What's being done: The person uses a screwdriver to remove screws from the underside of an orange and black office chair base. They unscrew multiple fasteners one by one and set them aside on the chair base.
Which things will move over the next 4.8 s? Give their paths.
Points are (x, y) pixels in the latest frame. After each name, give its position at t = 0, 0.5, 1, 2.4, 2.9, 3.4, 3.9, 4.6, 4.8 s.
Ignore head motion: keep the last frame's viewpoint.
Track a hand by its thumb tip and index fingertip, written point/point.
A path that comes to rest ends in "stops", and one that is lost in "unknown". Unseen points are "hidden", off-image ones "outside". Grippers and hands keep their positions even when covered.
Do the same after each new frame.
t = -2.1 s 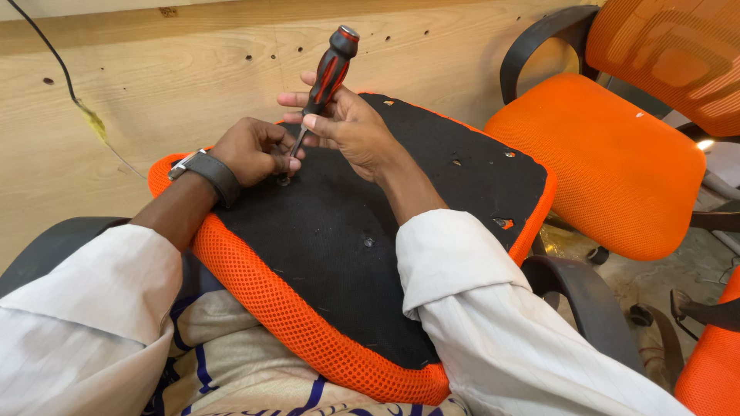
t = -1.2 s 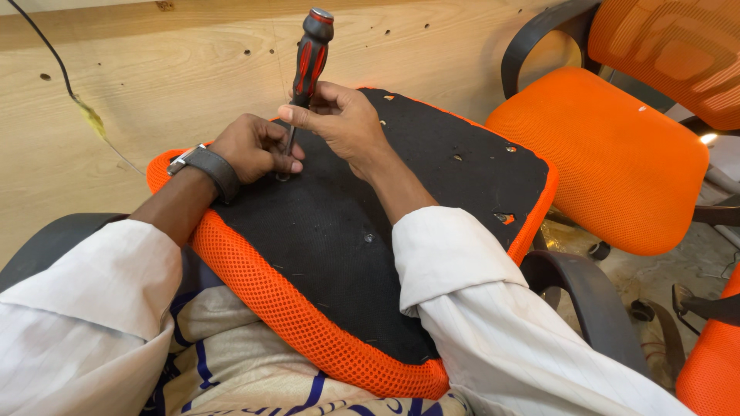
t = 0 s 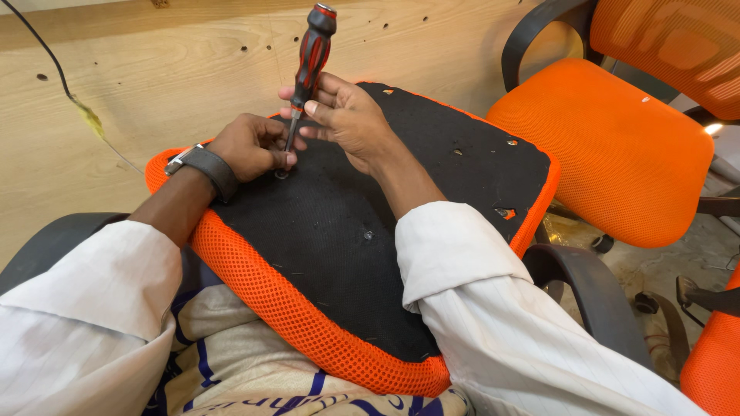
red and black screwdriver: (306, 76) (311, 77) (313, 76) (307, 76) (306, 77) (305, 75) (304, 76) (298, 74) (286, 75)
left hand: (295, 158)/(300, 149) (296, 160)/(303, 151) (296, 158)/(303, 150) (295, 171)/(295, 158) (291, 170)/(295, 158) (291, 167)/(295, 156) (292, 169)/(295, 156) (290, 170)/(294, 159) (290, 173)/(287, 163)
right hand: (296, 99)/(292, 81) (294, 95)/(299, 63) (298, 93)/(302, 65) (293, 107)/(291, 83) (285, 114)/(296, 98) (293, 108)/(291, 89) (297, 105)/(289, 85) (280, 102)/(287, 96) (280, 105)/(280, 83)

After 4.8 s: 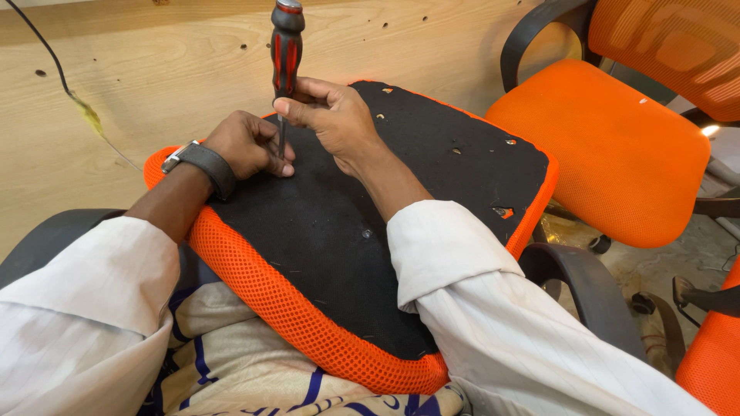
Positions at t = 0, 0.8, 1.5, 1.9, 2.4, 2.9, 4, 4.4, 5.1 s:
red and black screwdriver: (284, 74) (300, 75) (307, 77) (289, 72) (290, 70) (298, 72) (307, 75) stops
left hand: (288, 172)/(286, 162) (289, 158)/(303, 144) (292, 161)/(293, 152) (295, 163)/(292, 155) (299, 160)/(285, 164) (303, 161)/(276, 168) (300, 160)/(285, 158) (298, 159)/(282, 161) (296, 167)/(293, 151)
right hand: (278, 104)/(278, 81) (283, 102)/(285, 72) (284, 103)/(292, 86) (279, 104)/(274, 81) (286, 102)/(285, 76) (291, 103)/(295, 81) (287, 103)/(292, 82) (287, 99)/(294, 80) (284, 106)/(293, 91)

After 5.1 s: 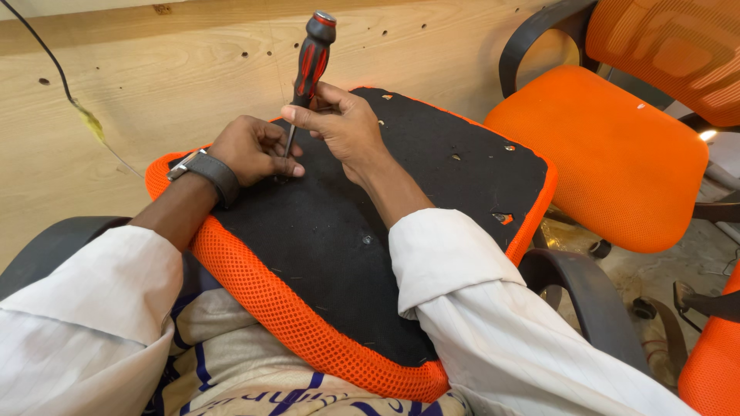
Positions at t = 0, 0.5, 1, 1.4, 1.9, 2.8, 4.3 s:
red and black screwdriver: (306, 81) (311, 82) (321, 86) (325, 88) (311, 82) (315, 83) (291, 75)
left hand: (297, 173)/(293, 157) (297, 169)/(293, 159) (297, 175)/(293, 164) (295, 175)/(294, 166) (296, 180)/(290, 174) (298, 173)/(291, 167) (301, 168)/(291, 163)
right hand: (285, 113)/(294, 98) (293, 110)/(298, 89) (298, 112)/(304, 96) (298, 101)/(306, 84) (295, 107)/(298, 85) (292, 104)/(302, 94) (290, 108)/(282, 84)

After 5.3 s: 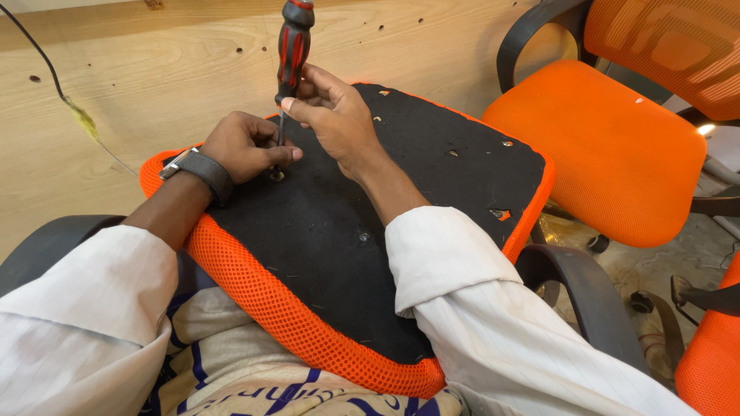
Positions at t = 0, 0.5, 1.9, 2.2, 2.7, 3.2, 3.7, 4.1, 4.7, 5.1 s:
red and black screwdriver: (289, 69) (287, 68) (304, 76) (299, 71) (299, 72) (303, 74) (314, 81) (309, 79) (313, 81) (304, 75)
left hand: (299, 157)/(287, 156) (294, 159)/(291, 155) (289, 167)/(291, 156) (288, 163)/(290, 153) (286, 163)/(290, 154) (287, 164)/(293, 154) (285, 167)/(290, 155) (287, 168)/(292, 155) (290, 166)/(290, 154) (291, 160)/(296, 155)
right hand: (284, 102)/(286, 72) (286, 97)/(291, 67) (274, 105)/(287, 76) (282, 103)/(285, 69) (282, 99)/(277, 85) (282, 96)/(285, 84) (281, 104)/(297, 85) (284, 108)/(295, 83) (281, 105)/(296, 89) (290, 106)/(293, 80)

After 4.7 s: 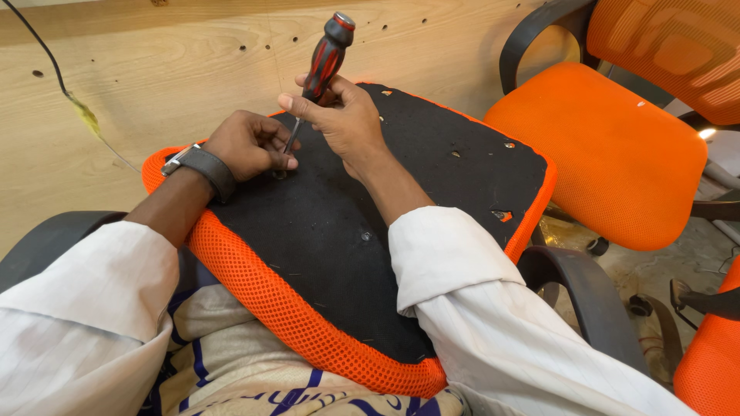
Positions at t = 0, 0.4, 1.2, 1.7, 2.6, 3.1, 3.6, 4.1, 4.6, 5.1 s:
right hand: (286, 102)/(301, 87) (295, 103)/(299, 77) (293, 102)/(309, 87) (290, 102)/(300, 92) (288, 108)/(300, 92) (301, 100)/(306, 81) (302, 96)/(308, 85) (308, 101)/(310, 65) (306, 91)/(315, 58) (296, 101)/(313, 84)

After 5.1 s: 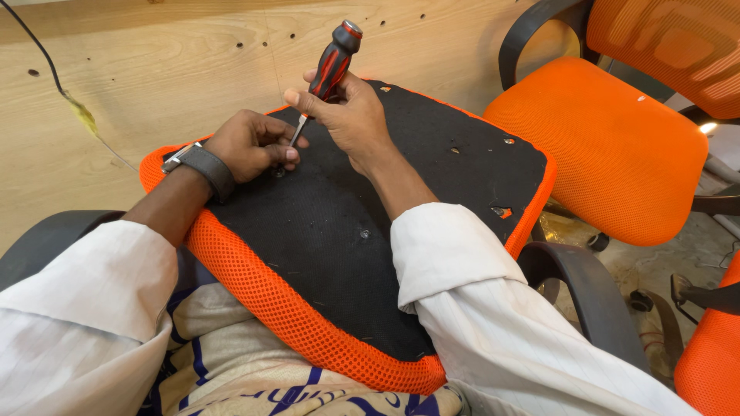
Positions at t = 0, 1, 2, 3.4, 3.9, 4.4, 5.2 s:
red and black screwdriver: (324, 83) (324, 81) (314, 77) (289, 70) (298, 72) (311, 76) (311, 72)
left hand: (296, 155)/(304, 148) (290, 153)/(299, 144) (292, 156)/(299, 147) (295, 162)/(288, 154) (295, 166)/(287, 154) (298, 163)/(289, 157) (297, 157)/(290, 149)
right hand: (294, 99)/(312, 81) (298, 103)/(313, 94) (285, 109)/(297, 95) (286, 104)/(274, 84) (285, 103)/(284, 87) (286, 104)/(298, 96) (302, 101)/(303, 78)

